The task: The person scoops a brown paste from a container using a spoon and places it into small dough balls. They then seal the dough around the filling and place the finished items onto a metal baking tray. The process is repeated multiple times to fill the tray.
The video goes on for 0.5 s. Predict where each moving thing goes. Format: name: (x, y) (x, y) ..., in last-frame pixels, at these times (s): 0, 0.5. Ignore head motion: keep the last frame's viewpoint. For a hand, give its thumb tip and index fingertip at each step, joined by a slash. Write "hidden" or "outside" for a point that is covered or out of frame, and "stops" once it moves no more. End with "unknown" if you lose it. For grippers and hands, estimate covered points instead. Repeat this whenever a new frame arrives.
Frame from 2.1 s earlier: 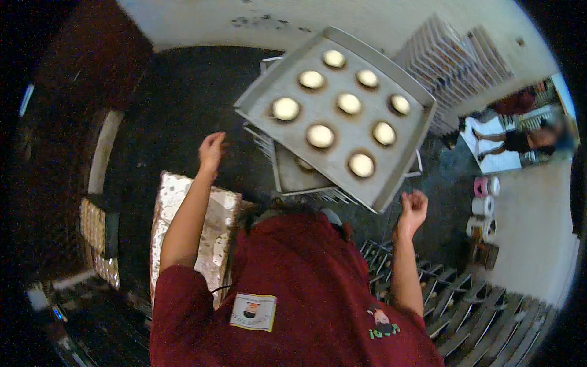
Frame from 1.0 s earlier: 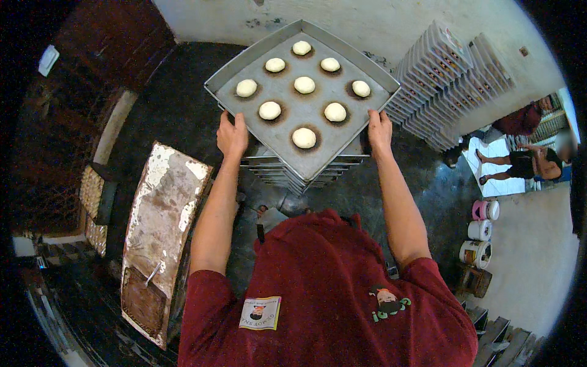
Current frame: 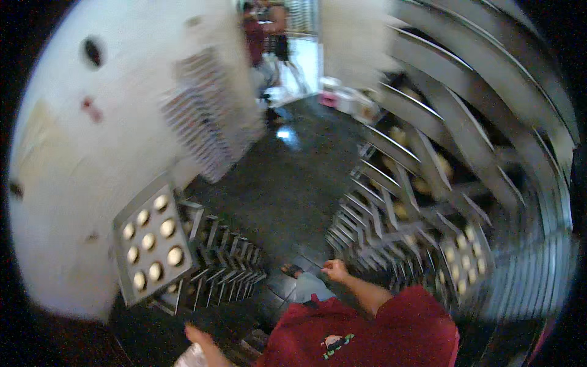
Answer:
left hand: (190, 314)/(194, 310) (312, 318)/(309, 319)
right hand: (328, 268)/(330, 264) (410, 331)/(413, 331)

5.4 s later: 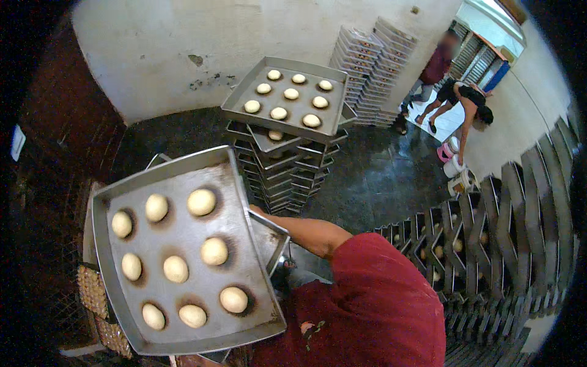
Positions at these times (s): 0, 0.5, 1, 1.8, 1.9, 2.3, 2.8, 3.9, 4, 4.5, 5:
stack of metal baking trays: (183, 261) (182, 256) (174, 258) (175, 235) stops
dough ball: (233, 299) (229, 264) (214, 263) (211, 229) (212, 226) (269, 276) (306, 309) outside outside outside outside
dough ball: (193, 316) (204, 298) (191, 296) (174, 260) stops
dough ball: (153, 316) (173, 309) (166, 307) (162, 284) stops
metal spoon: hidden hidden hidden (227, 328) (227, 328) (227, 328) (227, 328) outside outside outside outside
right hand: (234, 200)/(232, 201) (213, 192)/(214, 197) (228, 199)/(227, 206) (213, 200)/(210, 193) (211, 216)/(207, 204) (273, 268)/(267, 266) (291, 299)/(284, 293) (246, 359)/(240, 362) (247, 364)/outside outside (242, 363)/(240, 365)

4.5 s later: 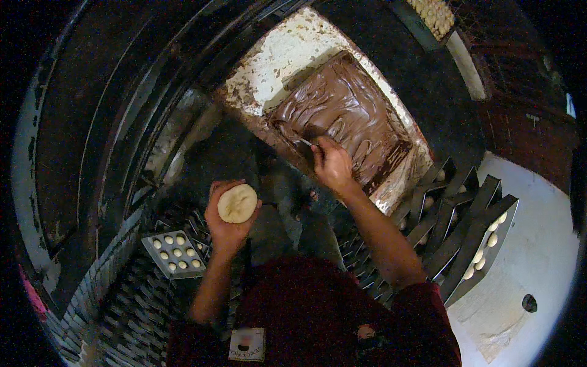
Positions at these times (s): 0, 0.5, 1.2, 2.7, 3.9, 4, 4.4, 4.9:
dough ball: (237, 204) (261, 190) (327, 197) (376, 363) outside outside (395, 356) (426, 332)
metal spoon: (303, 140) (329, 152) (366, 200) (382, 190) stops
left hand: (258, 202)/(238, 181) (283, 194)/(269, 172) (350, 215)/(347, 185) (383, 362)/(406, 364) outside outside (390, 366)/(409, 350) (431, 339)/(447, 321)
right hand: (320, 154)/(319, 143) (337, 163)/(335, 155) (381, 205)/(383, 203) outside outside/(393, 366) outside (398, 364)/(402, 360) (434, 339)/(437, 332)

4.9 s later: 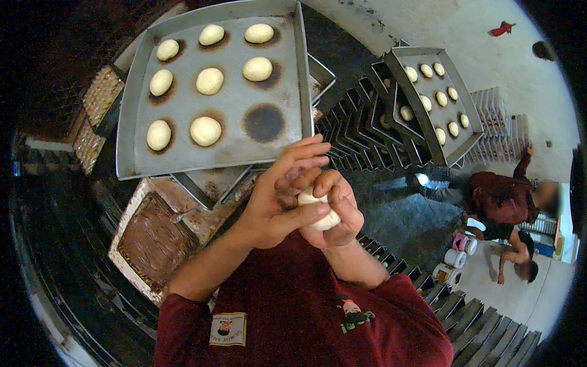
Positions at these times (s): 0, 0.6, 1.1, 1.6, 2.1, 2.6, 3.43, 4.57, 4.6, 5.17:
dough ball: (318, 209) (271, 151) (239, 112) (249, 130) (259, 121) stops
dough ball: (205, 131) (205, 131) (205, 131) (205, 131) (240, 226) (234, 268) (194, 309) (184, 297) (195, 291) (250, 254)
metal spoon: (186, 213) hidden hidden hidden hidden (190, 216) (170, 264) (192, 218) stops
left hand: (327, 211)/(318, 141) (188, 147)/(180, 114) (191, 164)/(184, 130) (165, 167)/(158, 147) (203, 240)/(208, 233) (231, 272)/(214, 270) (184, 308)/(173, 309) (178, 294)/(160, 291) (180, 292)/(162, 289) (261, 257)/(239, 237)
right hand: (345, 192)/(319, 191) (244, 130)/(242, 104) (226, 126)/(236, 73) (232, 138)/(226, 101) (205, 232)/(210, 223) (211, 228)/(206, 212) (172, 262)/(167, 262) (188, 258)/(185, 254) (185, 267)/(182, 263) (253, 275)/(249, 269)

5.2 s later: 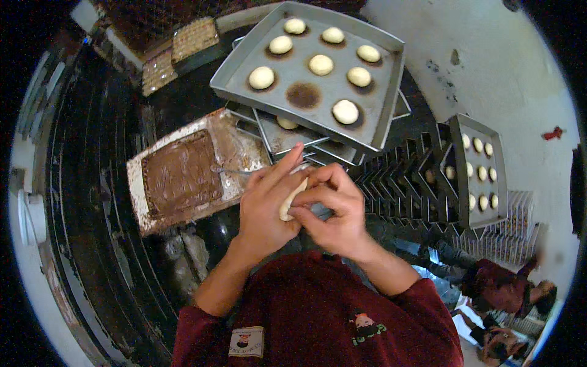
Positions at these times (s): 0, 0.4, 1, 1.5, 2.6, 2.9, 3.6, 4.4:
dough ball: (292, 201) (248, 258) (272, 303) (406, 261) (317, 119) (297, 94) stops
dough ball: (261, 78) (261, 78) (261, 78) (261, 78) (261, 78) (261, 78) (215, 173) (191, 251)
left hand: (307, 200)/(302, 169) (261, 262)/(254, 235) (269, 334)/(281, 307) (402, 278)/(412, 269) (261, 97)/(251, 80) (260, 106)/(255, 94) (243, 142)/(241, 144) (196, 243)/(184, 239)
right hand: (295, 210)/(299, 197) (242, 278)/(251, 271) (283, 309)/(255, 271) (428, 260)/(422, 243) (281, 104)/(283, 79) (288, 79)/(292, 72) (250, 143)/(260, 146) (229, 176)/(226, 171)

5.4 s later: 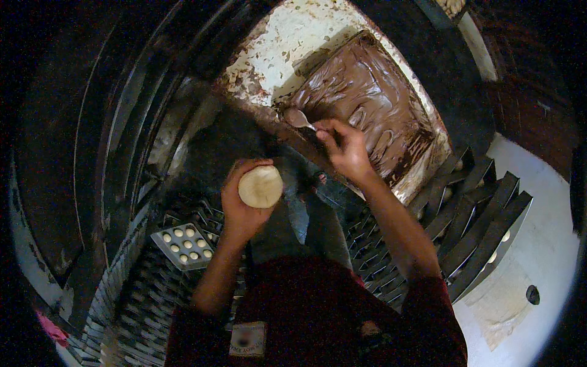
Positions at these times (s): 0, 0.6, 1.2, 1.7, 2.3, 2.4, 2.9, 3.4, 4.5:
dough ball: (260, 186) (291, 187) (270, 180) (340, 214) (434, 305) (435, 314) (399, 336) (392, 346) (435, 326)
metal spoon: (302, 122) (351, 166) (320, 164) (406, 195) stops
left hand: (281, 185)/(265, 160) (312, 200)/(300, 168) (303, 196)/(280, 158) (367, 232)/(364, 200) (437, 306)/(457, 299) (437, 318)/(459, 311) (401, 339)/(426, 338) (403, 366)/(403, 357) (443, 335)/(458, 312)
right hand: (321, 135)/(317, 128) (358, 171)/(358, 164) (341, 171)/(339, 164) (398, 189)/(403, 185) (435, 316)/(445, 314) (440, 326)/(446, 324) (402, 356)/(413, 358) (398, 362)/(411, 342) (444, 330)/(446, 326)

